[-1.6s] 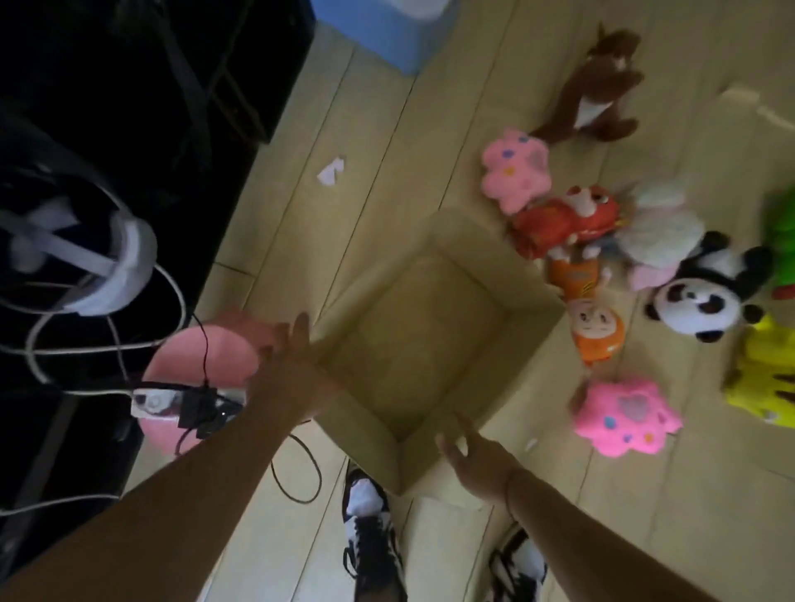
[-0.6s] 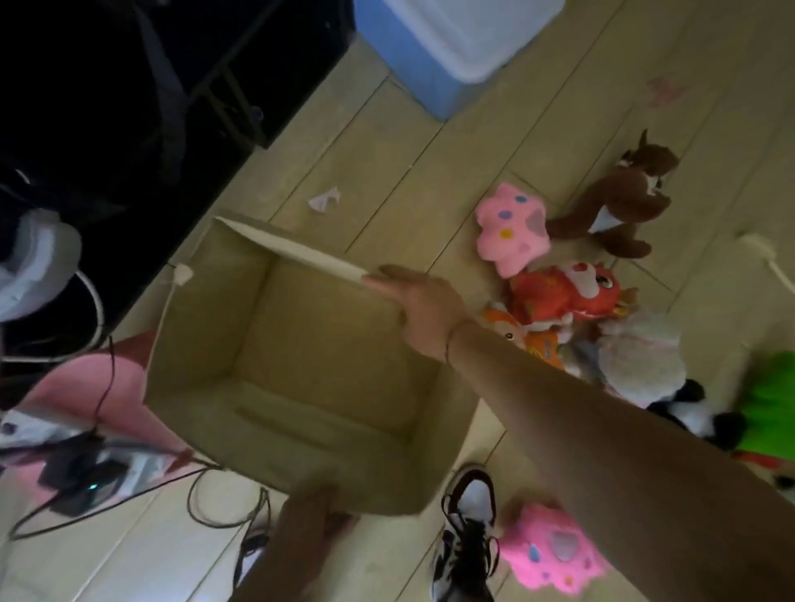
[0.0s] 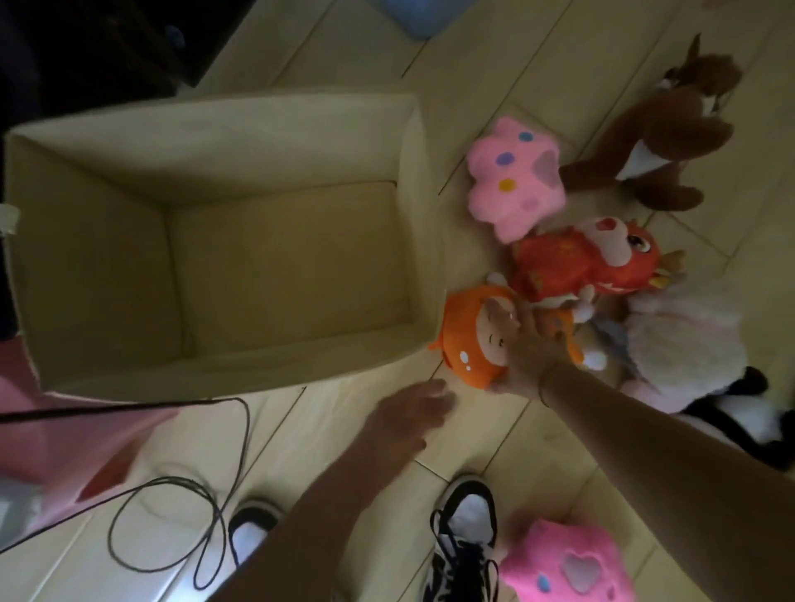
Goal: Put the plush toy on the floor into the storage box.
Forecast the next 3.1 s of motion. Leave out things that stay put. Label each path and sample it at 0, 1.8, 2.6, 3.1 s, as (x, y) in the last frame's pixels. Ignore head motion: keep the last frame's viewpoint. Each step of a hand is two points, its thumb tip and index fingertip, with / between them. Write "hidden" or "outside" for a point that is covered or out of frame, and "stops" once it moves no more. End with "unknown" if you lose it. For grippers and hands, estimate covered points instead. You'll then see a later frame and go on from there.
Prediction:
orange plush doll: (509, 333) (208, 252) stops
hot pink star plush: (569, 565) hidden (593, 599) outside
left hand: (460, 398)/(449, 386) (299, 351)/(310, 326) outside outside
right hand: (487, 388)/(491, 298) (305, 371)/(317, 315) outside outside

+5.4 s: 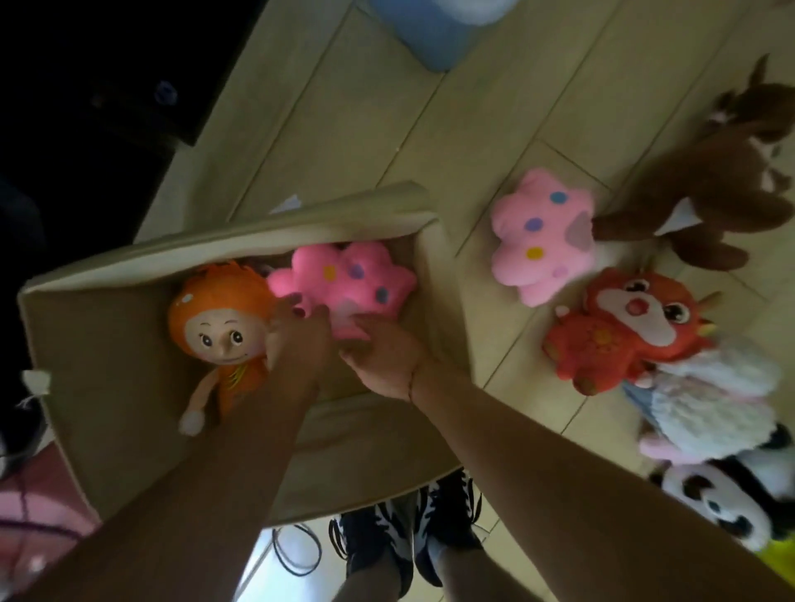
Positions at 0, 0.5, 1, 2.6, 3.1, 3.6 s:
hot pink star plush: (344, 283) (327, 285) stops
red dragon plush: (627, 329) (640, 325) (629, 348) (328, 368) stops
left hand: (328, 295)/(316, 286) (670, 319)/(632, 288) (692, 364)/(645, 315) outside outside outside
right hand: (348, 329)/(335, 327) (633, 328)/(682, 331) (631, 388)/(720, 364) outside outside outside

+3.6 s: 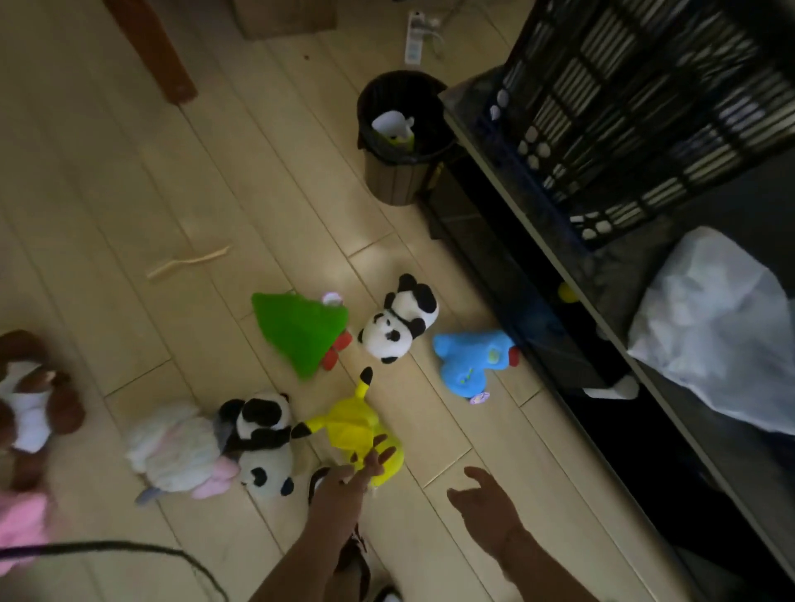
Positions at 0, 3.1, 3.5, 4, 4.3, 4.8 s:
panda plush with green badge: (400, 319) (400, 319) outside outside stops
light pink star plush: (20, 528) (20, 528) (20, 528) (20, 528) outside outside
left hand: (377, 469)/(369, 475) outside outside outside outside outside
right hand: (449, 498)/(460, 474) outside outside outside outside/(14, 495) outside

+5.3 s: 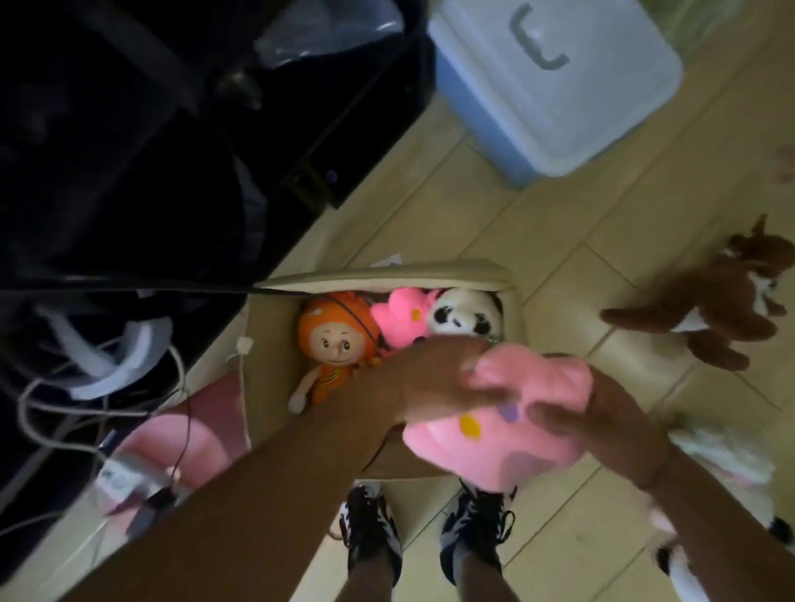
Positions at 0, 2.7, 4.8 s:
light pink star plush: (503, 416) (377, 320) (377, 320)

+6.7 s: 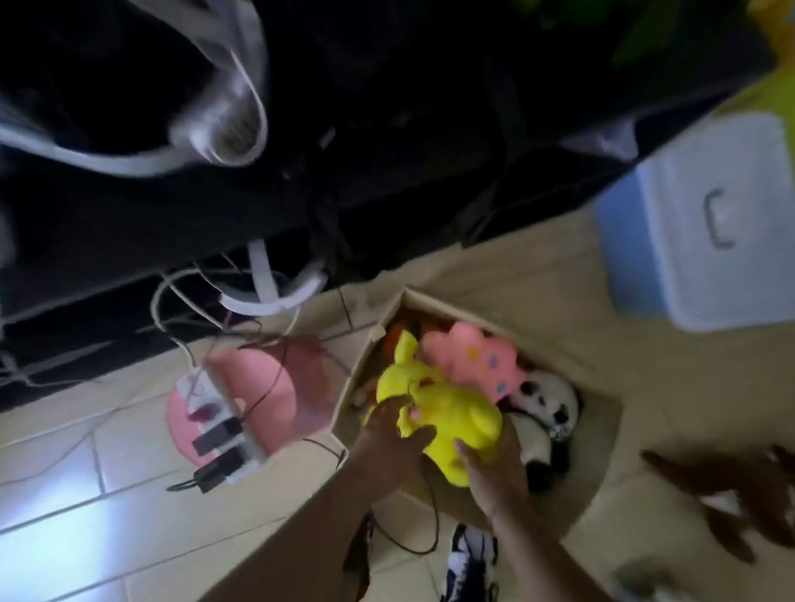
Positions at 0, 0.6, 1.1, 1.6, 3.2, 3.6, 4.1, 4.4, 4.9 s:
yellow Pikachu plush: (437, 407) (395, 405) stops
black and white panda plush: outside outside outside outside outside outside (514, 453) (444, 365) (437, 355)
left hand: (443, 430)/(419, 398) (420, 444)/(418, 405) outside/(369, 586) outside outside outside (541, 523)/(489, 462) (439, 439)/(407, 397) (438, 427)/(443, 390)
right hand: (448, 423)/(492, 413) (451, 449)/(453, 398) outside/(577, 576) outside unknown

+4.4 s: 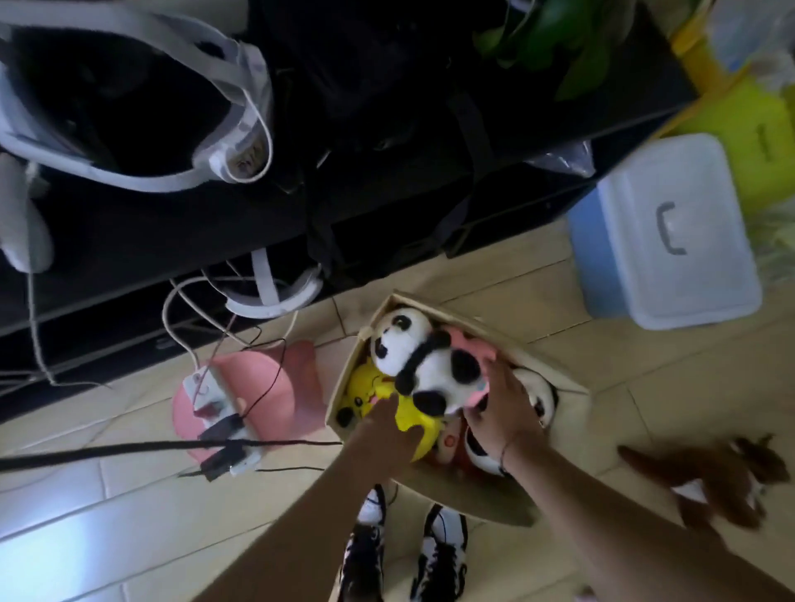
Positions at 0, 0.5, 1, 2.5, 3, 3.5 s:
left hand: (423, 422)/(395, 388) (425, 419)/(429, 386) (531, 534)/(508, 494) outside outside outside
right hand: (464, 404)/(481, 353) (442, 413)/(435, 372) (587, 557)/(600, 499) outside outside outside

